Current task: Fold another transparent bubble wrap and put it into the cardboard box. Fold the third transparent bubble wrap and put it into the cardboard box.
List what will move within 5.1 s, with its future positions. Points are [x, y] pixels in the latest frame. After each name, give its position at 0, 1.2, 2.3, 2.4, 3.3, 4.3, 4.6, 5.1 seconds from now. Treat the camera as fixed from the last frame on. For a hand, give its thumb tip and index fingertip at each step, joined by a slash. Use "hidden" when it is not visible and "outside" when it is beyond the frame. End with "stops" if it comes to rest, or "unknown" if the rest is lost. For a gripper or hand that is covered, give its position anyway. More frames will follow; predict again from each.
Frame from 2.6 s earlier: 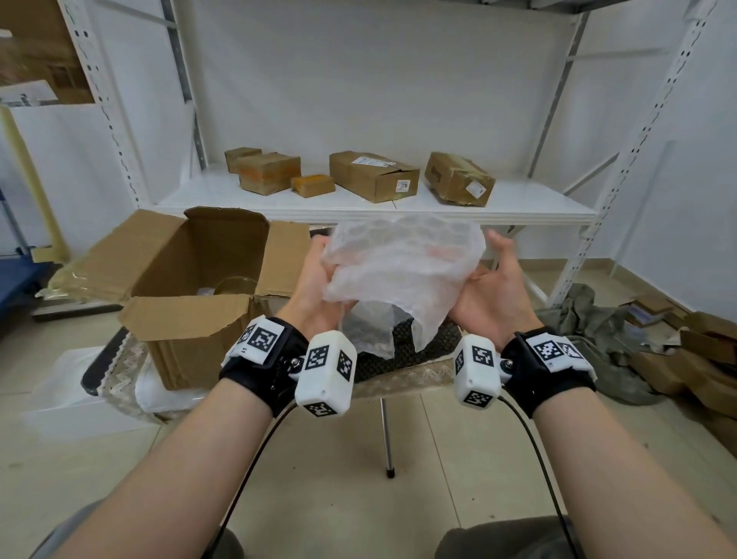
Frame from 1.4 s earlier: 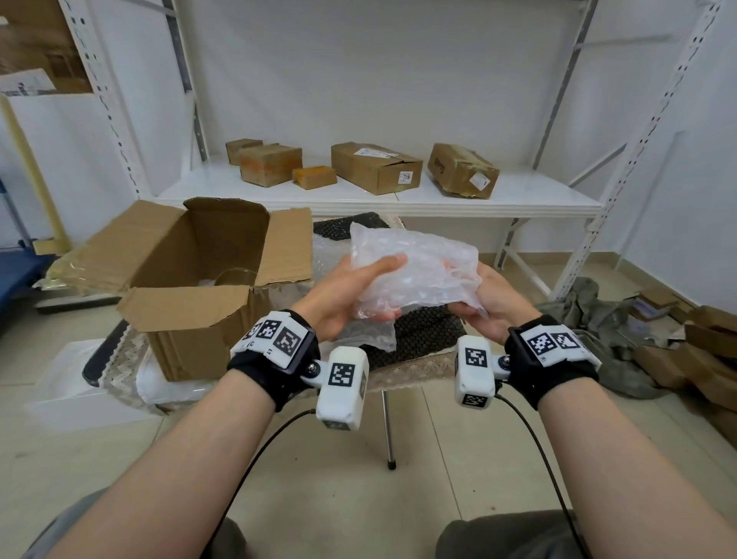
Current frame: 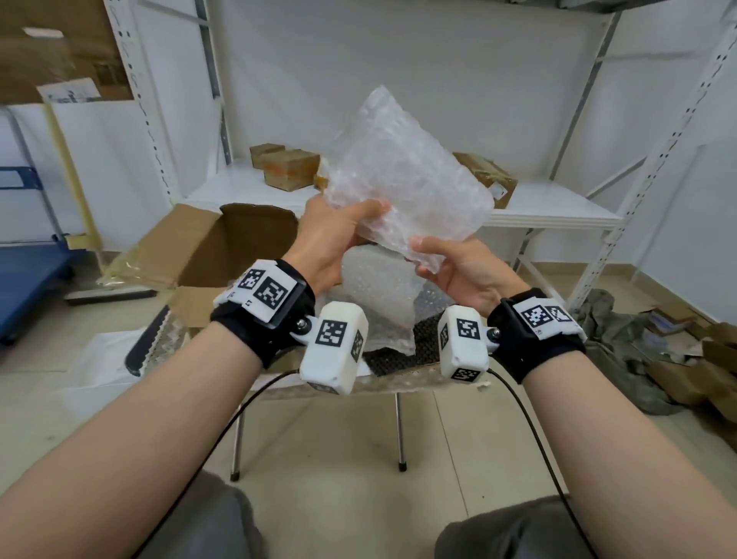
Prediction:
large-bubble translucent wrap sheet: [405, 179] [252, 246] [239, 289] [238, 288] [256, 289] hidden hidden hidden
left hand: [385, 207]/[374, 196] [242, 281]/[239, 260] [219, 289]/[228, 283] [208, 288]/[223, 287] [258, 285]/[220, 302] [213, 331]/[241, 304] [212, 329]/[239, 299] [313, 259]/[306, 235]
right hand: [413, 245]/[413, 243] [263, 289]/[263, 268] [266, 286]/[262, 295] [250, 287]/[262, 292] [260, 292]/[259, 291] [247, 323]/[257, 305] [248, 329]/[257, 306] [305, 226]/[308, 234]

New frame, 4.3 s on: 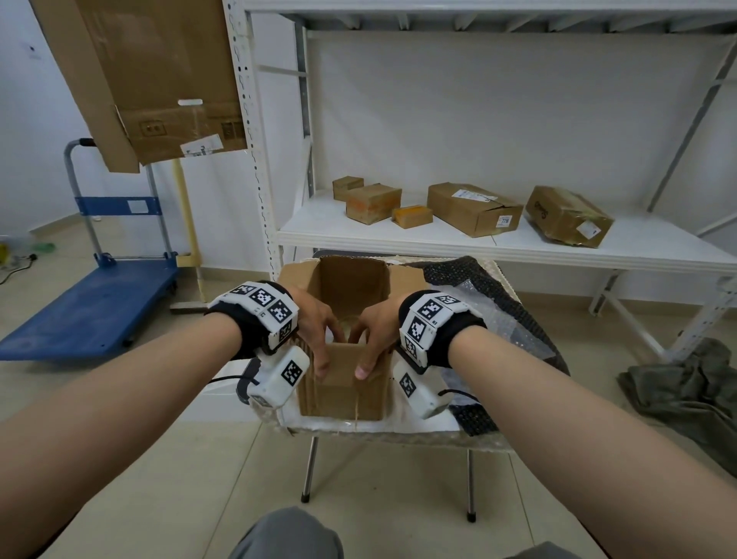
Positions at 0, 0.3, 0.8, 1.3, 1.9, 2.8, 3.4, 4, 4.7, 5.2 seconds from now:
large-bubble translucent wrap sheet: [493, 316] [493, 316] [493, 316] [493, 316] [508, 349] [530, 332] [541, 287] [543, 287] [565, 312] [609, 305]
left hand: [324, 380]/[341, 350] [322, 377]/[339, 345] [420, 321]/[407, 291] [471, 350]/[470, 349] [462, 367]/[461, 364] [516, 303]/[523, 298] [505, 210]/[517, 196] [486, 166]/[469, 150] [546, 233]/[543, 234] [542, 310]/[535, 296]
right hand: [354, 375]/[357, 353] [352, 380]/[355, 354] [410, 286]/[411, 292] [501, 340]/[503, 343] [508, 345]/[494, 346] [543, 303]/[510, 325] [575, 295]/[523, 319] [571, 312]/[577, 319] [542, 276]/[563, 257] [594, 254]/[570, 260]

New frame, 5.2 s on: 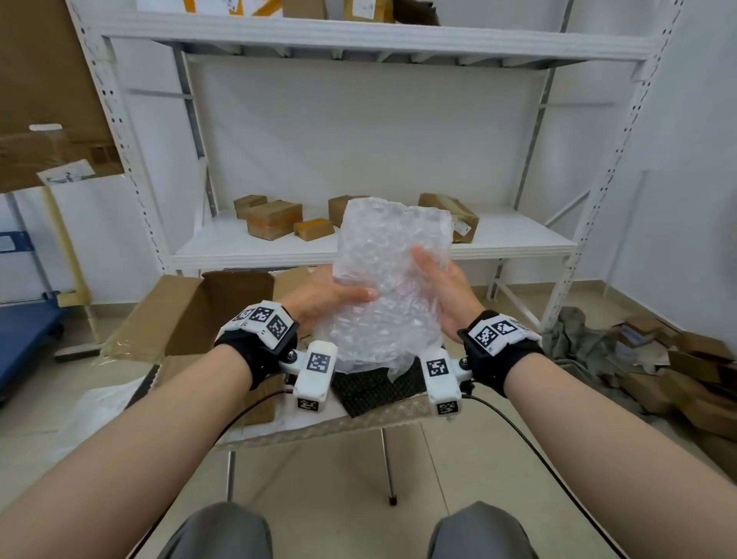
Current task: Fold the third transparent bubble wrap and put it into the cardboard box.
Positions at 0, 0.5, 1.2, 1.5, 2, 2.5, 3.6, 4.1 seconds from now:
large-bubble translucent wrap sheet: [389, 282] [411, 285] [415, 283] [434, 287] [406, 308] [393, 284] [391, 313] [356, 284]
left hand: [379, 296]/[376, 286] [379, 326]/[377, 309] [402, 344]/[396, 326] [372, 288]/[371, 306] [397, 310]/[392, 299] [368, 276]/[373, 277] [361, 263]/[381, 282] [332, 288]/[327, 277]
right hand: [410, 246]/[406, 253] [444, 276]/[447, 259] [450, 285]/[454, 277] [471, 284]/[478, 277] [441, 282]/[438, 268] [417, 282]/[412, 278] [422, 293]/[412, 283] [413, 240]/[366, 261]

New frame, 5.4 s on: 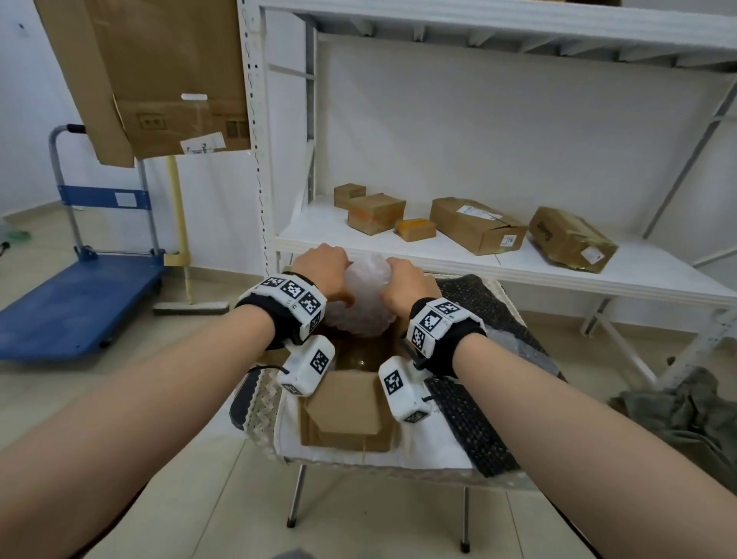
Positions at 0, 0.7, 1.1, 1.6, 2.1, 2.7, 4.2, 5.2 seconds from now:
large-bubble translucent wrap sheet: [365, 295] [355, 311] [357, 308] [353, 312] [350, 313] [346, 320] [347, 328] [342, 331]
left hand: [354, 303]/[338, 283] [342, 305]/[345, 302] [333, 299]/[336, 297] [344, 297]/[339, 279] [329, 310]/[351, 274] [310, 328]/[333, 291] [311, 327]/[331, 317] [304, 340]/[322, 321]
right hand: [388, 283]/[381, 271] [373, 317]/[372, 301] [386, 306]/[387, 293] [361, 327]/[375, 325] [359, 308]/[360, 295] [384, 347]/[384, 333] [374, 345]/[376, 334] [350, 312]/[354, 313]

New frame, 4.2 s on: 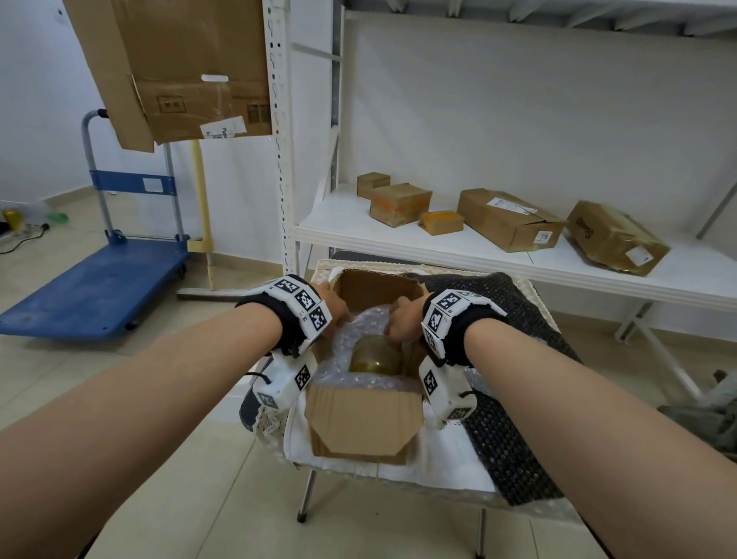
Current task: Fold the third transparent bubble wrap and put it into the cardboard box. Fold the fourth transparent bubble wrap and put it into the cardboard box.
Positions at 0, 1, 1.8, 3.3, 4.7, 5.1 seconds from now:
small-bubble clear wrap sheet: hidden hidden hidden [524, 365] [548, 418] [549, 420]
left hand: [326, 325]/[348, 315] [318, 338]/[338, 319] [321, 336]/[331, 318] [546, 431]/[540, 395] [543, 443]/[523, 383] [536, 397]/[531, 406]
right hand: [392, 348]/[395, 335] [368, 312]/[372, 312] [374, 338]/[381, 339] [578, 384]/[579, 390] [597, 456]/[635, 459] [593, 460]/[587, 439]

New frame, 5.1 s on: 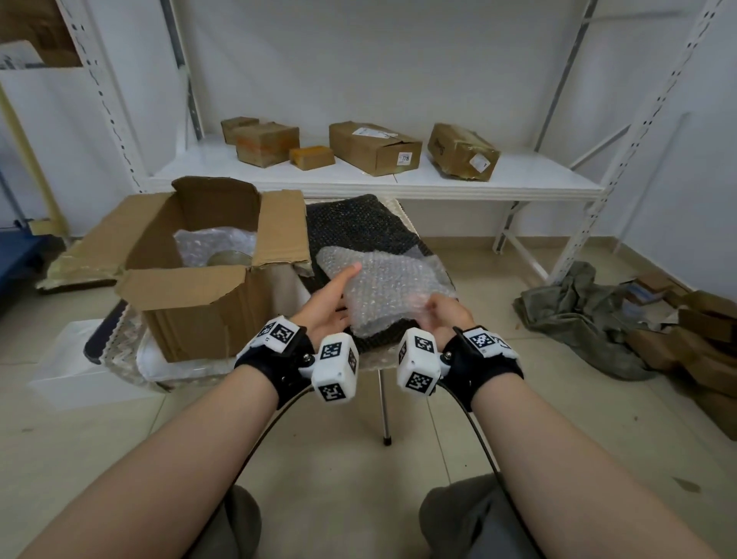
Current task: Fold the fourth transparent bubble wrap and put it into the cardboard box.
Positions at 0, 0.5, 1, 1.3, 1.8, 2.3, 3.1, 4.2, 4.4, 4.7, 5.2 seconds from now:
small-bubble clear wrap sheet: [386, 288] [381, 273] [369, 272] [390, 280] [387, 305] [386, 309] [402, 320] [403, 283] [398, 283] [393, 280] [398, 274]
left hand: [362, 265]/[366, 278] [369, 278]/[373, 282] [364, 291]/[343, 275] [364, 305]/[366, 286] [354, 260]/[353, 263] [351, 263]/[343, 260] [368, 289]/[378, 285] [371, 277]/[353, 265] [362, 286]/[352, 263] [357, 289]/[361, 265] [355, 283]/[363, 266]
right hand: [421, 310]/[422, 299] [423, 292]/[422, 293] [410, 299]/[414, 310] [417, 275]/[415, 283] [422, 274]/[420, 282] [426, 269]/[423, 275] [456, 272]/[454, 284] [434, 258]/[436, 266] [456, 245]/[432, 263] [435, 264]/[426, 278] [423, 279]/[430, 272]

